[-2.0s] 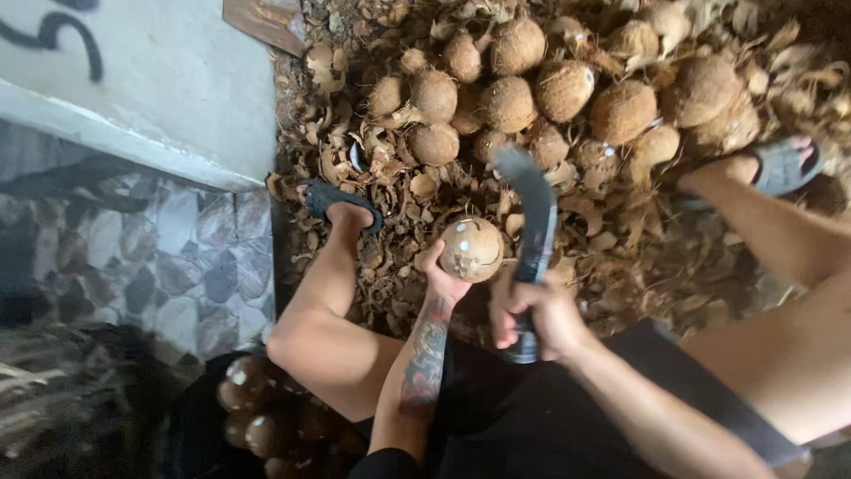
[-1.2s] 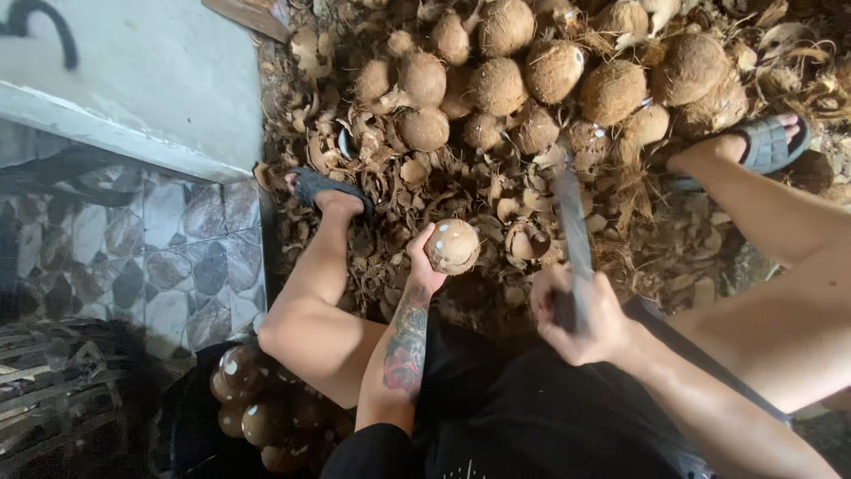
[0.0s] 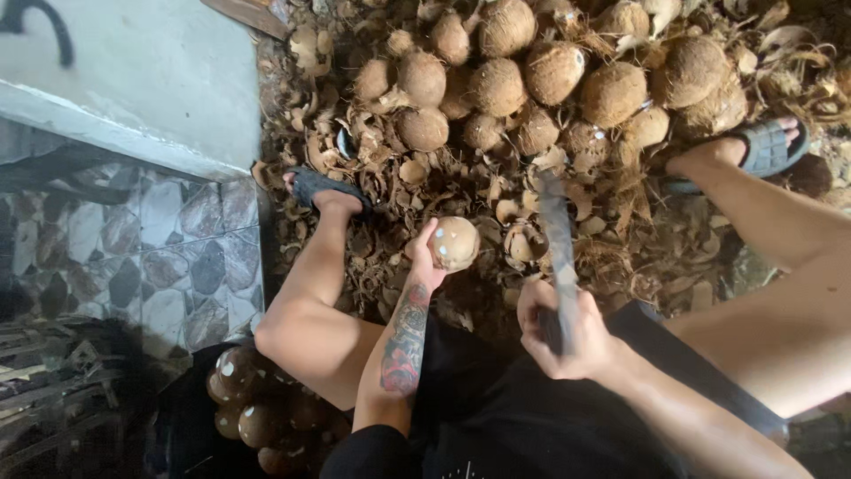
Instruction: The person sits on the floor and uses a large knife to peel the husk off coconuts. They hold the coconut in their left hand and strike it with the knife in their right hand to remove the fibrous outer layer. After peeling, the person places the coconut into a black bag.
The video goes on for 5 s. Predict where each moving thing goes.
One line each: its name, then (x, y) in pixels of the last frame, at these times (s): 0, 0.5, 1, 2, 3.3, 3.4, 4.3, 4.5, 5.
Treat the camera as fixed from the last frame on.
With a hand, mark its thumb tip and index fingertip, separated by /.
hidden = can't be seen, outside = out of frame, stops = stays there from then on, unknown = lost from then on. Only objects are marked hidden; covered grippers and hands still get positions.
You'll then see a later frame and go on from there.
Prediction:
large curved knife: (560, 259) (523, 265) (523, 259) (505, 284) (533, 291) (530, 265) (573, 300) (535, 281) (506, 278)
left hand: (438, 221)/(446, 229) (429, 226)/(446, 227) (415, 225)/(427, 222) (446, 222)/(450, 228) (436, 223)/(447, 226) (429, 223)/(444, 221) (446, 229)/(455, 229) (436, 229)/(450, 221) (453, 229)/(448, 219)
right hand: (525, 331)/(529, 337) (525, 323)/(533, 329) (532, 320)/(546, 342) (517, 331)/(530, 338) (531, 322)/(531, 333) (535, 316)/(543, 333) (535, 326)/(543, 327) (539, 322)/(546, 331) (530, 328)/(529, 321)

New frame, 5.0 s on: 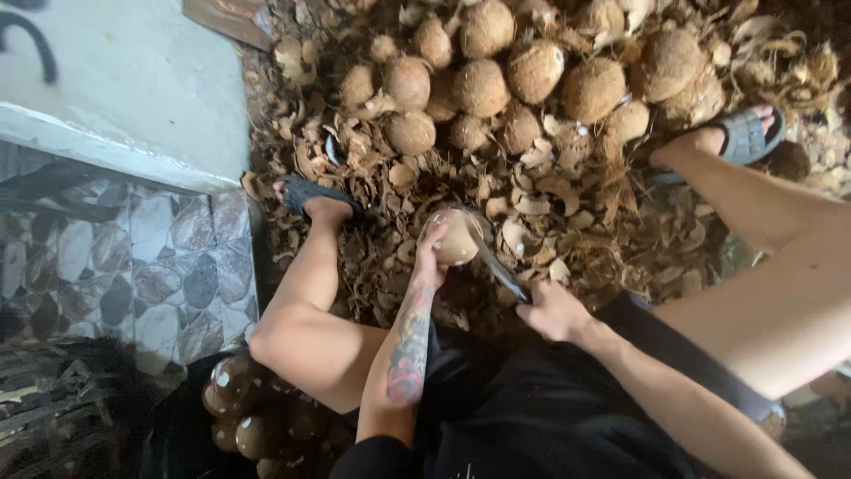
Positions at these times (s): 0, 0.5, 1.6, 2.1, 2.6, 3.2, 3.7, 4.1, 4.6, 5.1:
large curved knife: (500, 270) (521, 262) (490, 288) (504, 286) (490, 280) (506, 267) (492, 272) (513, 241) (533, 238) (541, 250)
smooth peeled coconut: (453, 237) (444, 241) (449, 238) (443, 234) (446, 235) (446, 241) (438, 241) (447, 239) (450, 243) (337, 242)
left hand: (445, 225)/(441, 215) (425, 223)/(435, 224) (434, 212)/(447, 227) (420, 218)/(432, 218) (425, 214)/(439, 214) (423, 213)/(446, 228) (416, 225)/(429, 227) (421, 216)/(443, 211) (439, 224)/(448, 229) (313, 222)/(343, 200)
right hand: (525, 318)/(524, 311) (523, 311)/(523, 297) (521, 320)/(510, 291) (518, 319)/(508, 290) (515, 315)/(502, 281) (514, 310)/(511, 282) (511, 315)/(498, 284) (514, 290)/(525, 283) (548, 255)/(551, 239) (371, 232)/(366, 197)

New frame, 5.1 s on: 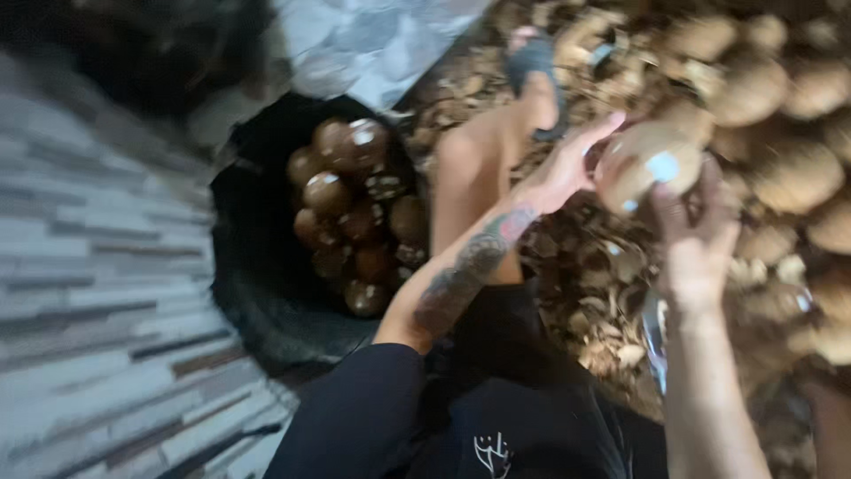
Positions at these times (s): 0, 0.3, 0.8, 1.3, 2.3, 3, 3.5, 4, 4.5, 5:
smooth peeled coconut: (648, 169) (420, 93) (265, 178) (255, 192) (292, 198) stops
hairy brown coconut: (775, 81) (775, 81) (775, 81) (775, 81) (775, 81) (765, 93) (714, 156) (626, 281) (606, 294) (637, 254)
tuft of coconut husk fibre: hidden hidden hidden hidden hidden hidden (753, 111) (697, 292) (725, 280) (759, 265)
left hand: (618, 118)/(640, 127) (361, 72)/(411, 55) (218, 195)/(265, 185) (220, 229)/(260, 215) (596, 74)/(612, 82) (800, 51)/(732, 90) (709, 144)/(702, 144) (633, 270)/(640, 247) (632, 272)/(633, 282) (639, 221)/(668, 241)
right hand: (655, 188)/(682, 155) (458, 97)/(473, 68) (295, 190)/(298, 160) (284, 215)/(273, 193) (816, 146)/(805, 138) (751, 303)/(739, 292) (768, 263)/(758, 256) (678, 285)/(680, 285) (735, 280)/(681, 315) outside/(799, 277)

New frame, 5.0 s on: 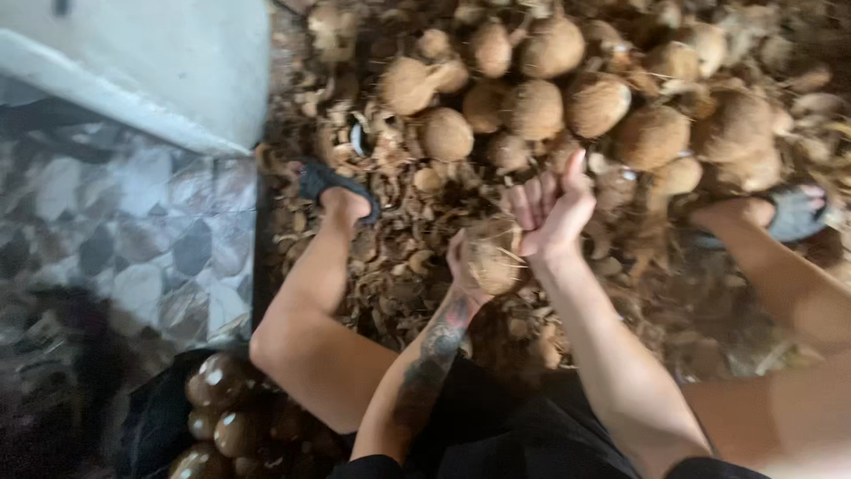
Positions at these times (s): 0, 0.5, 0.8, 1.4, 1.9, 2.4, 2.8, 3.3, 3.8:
hairy brown coconut: (489, 257) (521, 262) (540, 274) (533, 288) (516, 278) (515, 285) (514, 282) (462, 225) (463, 235)
tuft of coconut husk fibre: (540, 221) (540, 198) (559, 204) (554, 223) (559, 220) (553, 243) (743, 142) (691, 91) hidden
left hand: (470, 232)/(502, 225) (519, 261)/(522, 222) (531, 267)/(533, 224) (532, 307)/(528, 246) (504, 291)/(511, 235) (509, 300)/(524, 240) (484, 291)/(509, 245) (410, 233)/(461, 214) (433, 230)/(455, 228)
right hand: (594, 155)/(563, 214) (649, 130)/(606, 188) (666, 132)/(624, 161) (564, 229)/(554, 235) (582, 225)/(585, 236) (577, 216)/(570, 226) (787, 126)/(761, 145) (669, 111)/(682, 101) (625, 109)/(654, 77)

